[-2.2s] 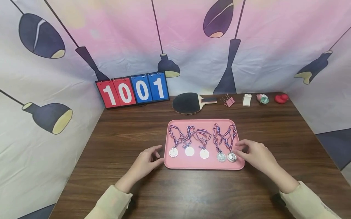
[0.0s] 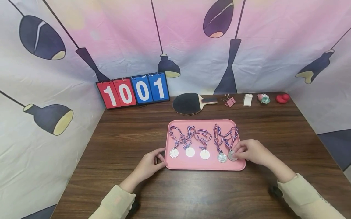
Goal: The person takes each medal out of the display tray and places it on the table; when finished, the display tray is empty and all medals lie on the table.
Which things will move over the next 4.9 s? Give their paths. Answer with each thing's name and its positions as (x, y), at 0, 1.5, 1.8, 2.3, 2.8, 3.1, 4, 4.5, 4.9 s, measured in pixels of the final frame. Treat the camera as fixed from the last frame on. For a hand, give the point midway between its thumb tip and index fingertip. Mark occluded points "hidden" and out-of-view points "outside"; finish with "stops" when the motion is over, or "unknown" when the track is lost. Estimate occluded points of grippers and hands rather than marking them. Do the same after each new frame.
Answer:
silver medal with striped ribbon: (232, 156) (249, 134) (251, 135) stops
right hand: (230, 155) (249, 132) (250, 133) (252, 133) (229, 149) (221, 157) (220, 159) (222, 159) (225, 152)

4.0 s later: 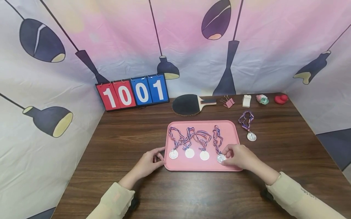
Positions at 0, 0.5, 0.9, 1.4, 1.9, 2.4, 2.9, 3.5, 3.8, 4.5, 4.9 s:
silver medal with striped ribbon: (222, 159) (223, 160) (226, 153) (236, 136) (257, 117) (271, 108) (270, 136) (269, 140) stops
right hand: (219, 160) (221, 159) (225, 152) (237, 136) (258, 116) (272, 110) (270, 134) (270, 137) (270, 133) (232, 138) (215, 145)

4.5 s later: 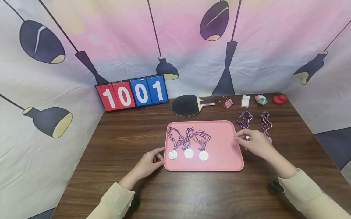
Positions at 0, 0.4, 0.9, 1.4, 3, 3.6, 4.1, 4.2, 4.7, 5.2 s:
silver medal with striped ribbon: (203, 156) (203, 156) (203, 156) (203, 155) (204, 155) (208, 147) (233, 138) (240, 138) (264, 150) (269, 164)
right hand: (231, 138) (214, 145) (206, 153) (203, 154) (202, 156) (207, 147) (233, 138) (240, 138) (265, 149) (270, 164)

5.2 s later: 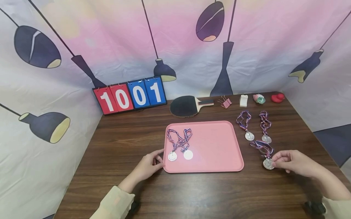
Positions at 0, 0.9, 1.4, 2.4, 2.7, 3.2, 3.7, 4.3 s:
silver medal with striped ribbon: (269, 164) (270, 173) stops
right hand: (270, 163) (269, 173) (261, 157) (233, 144) stops

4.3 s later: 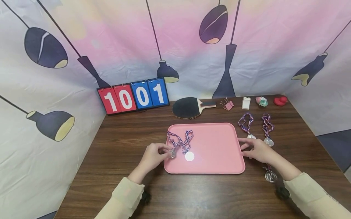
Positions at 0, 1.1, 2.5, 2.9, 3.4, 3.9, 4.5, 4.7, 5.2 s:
silver medal with striped ribbon: (172, 154) (151, 141) (149, 148) stops
silver medal with striped ribbon: (190, 156) (190, 156) (190, 156) (190, 156) (190, 154) (189, 152) (189, 153) (189, 154) (184, 144)
left hand: (167, 152) (145, 140) (159, 144) (178, 156) (182, 155) (182, 154) (182, 155) (183, 154) (175, 144)

